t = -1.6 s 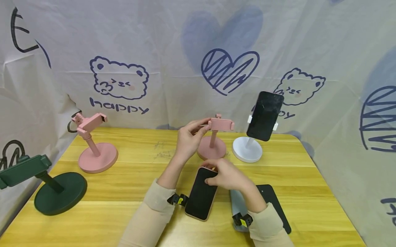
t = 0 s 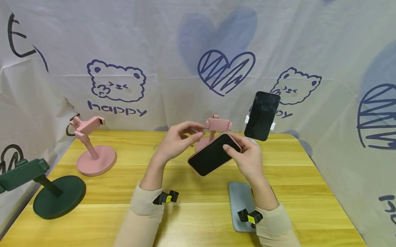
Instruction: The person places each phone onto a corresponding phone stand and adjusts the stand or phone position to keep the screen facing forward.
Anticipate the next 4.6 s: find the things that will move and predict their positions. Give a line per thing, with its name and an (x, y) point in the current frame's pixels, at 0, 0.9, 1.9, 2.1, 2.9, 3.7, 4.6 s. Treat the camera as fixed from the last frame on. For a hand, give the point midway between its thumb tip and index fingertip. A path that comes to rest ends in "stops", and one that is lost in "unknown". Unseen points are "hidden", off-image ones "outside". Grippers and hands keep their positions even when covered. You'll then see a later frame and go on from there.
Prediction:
phone in a pink case: (214, 154) (213, 151) (209, 149) (211, 143) (208, 142) (213, 146) (229, 133)
left hand: (201, 132) (206, 147) (203, 141) (201, 134) (201, 139) (208, 141) (209, 130)

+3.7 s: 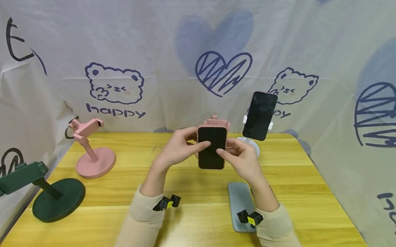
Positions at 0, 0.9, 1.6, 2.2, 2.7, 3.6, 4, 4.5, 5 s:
phone in a pink case: (212, 147) (227, 134) (237, 131) (242, 125) (239, 105) (226, 102) stops
left hand: (206, 142) (207, 130) (204, 122) stops
right hand: (217, 145) (228, 136) (237, 134) (241, 127) (239, 109) (228, 105) stops

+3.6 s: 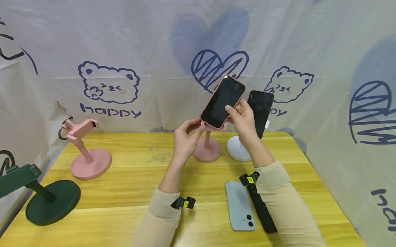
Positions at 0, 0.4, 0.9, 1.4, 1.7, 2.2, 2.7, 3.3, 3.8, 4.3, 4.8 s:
phone in a pink case: (223, 102) (222, 102) (222, 101) (222, 102) (222, 102) (221, 103) (218, 104) stops
right hand: (225, 104) (224, 105) (223, 105) (224, 106) (224, 106) (223, 106) (220, 106) (218, 106) (222, 87) stops

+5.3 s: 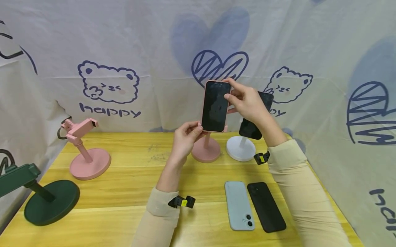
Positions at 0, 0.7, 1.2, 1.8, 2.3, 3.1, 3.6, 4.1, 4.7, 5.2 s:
phone in a pink case: (216, 106) (216, 108) (216, 109) (215, 112) (214, 118) (214, 121) stops
left hand: (200, 125) (200, 125) (200, 125) (200, 125) (200, 125) (200, 124) (200, 125) (200, 124) (178, 124) (128, 132)
right hand: (221, 89) (221, 92) (222, 92) (221, 96) (219, 102) (223, 108) (223, 122) stops

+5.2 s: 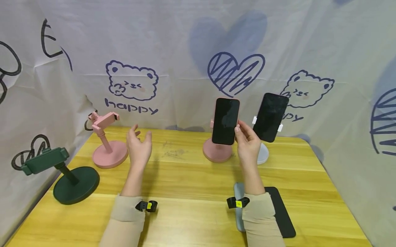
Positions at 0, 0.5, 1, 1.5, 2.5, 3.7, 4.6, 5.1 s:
pink phone stand: (106, 143) (106, 143) (106, 143) (121, 141) (171, 141) (187, 142) stops
left hand: (145, 128) (106, 132) (103, 129) (116, 123) (170, 126) (188, 127) (186, 129) (173, 123)
right hand: (234, 124) (234, 124) (235, 125) (235, 124) (235, 124) (238, 119) (194, 124) (194, 125)

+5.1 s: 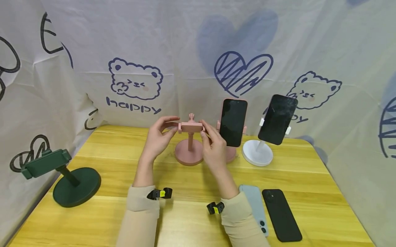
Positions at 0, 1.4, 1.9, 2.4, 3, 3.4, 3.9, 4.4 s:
light blue phone: (256, 207) (256, 207) (256, 207) (256, 207) (256, 207) (256, 207) (251, 216) (247, 211)
right hand: (200, 126) (203, 122) (211, 124) (231, 136) (244, 177) (245, 191) (241, 198) (240, 197)

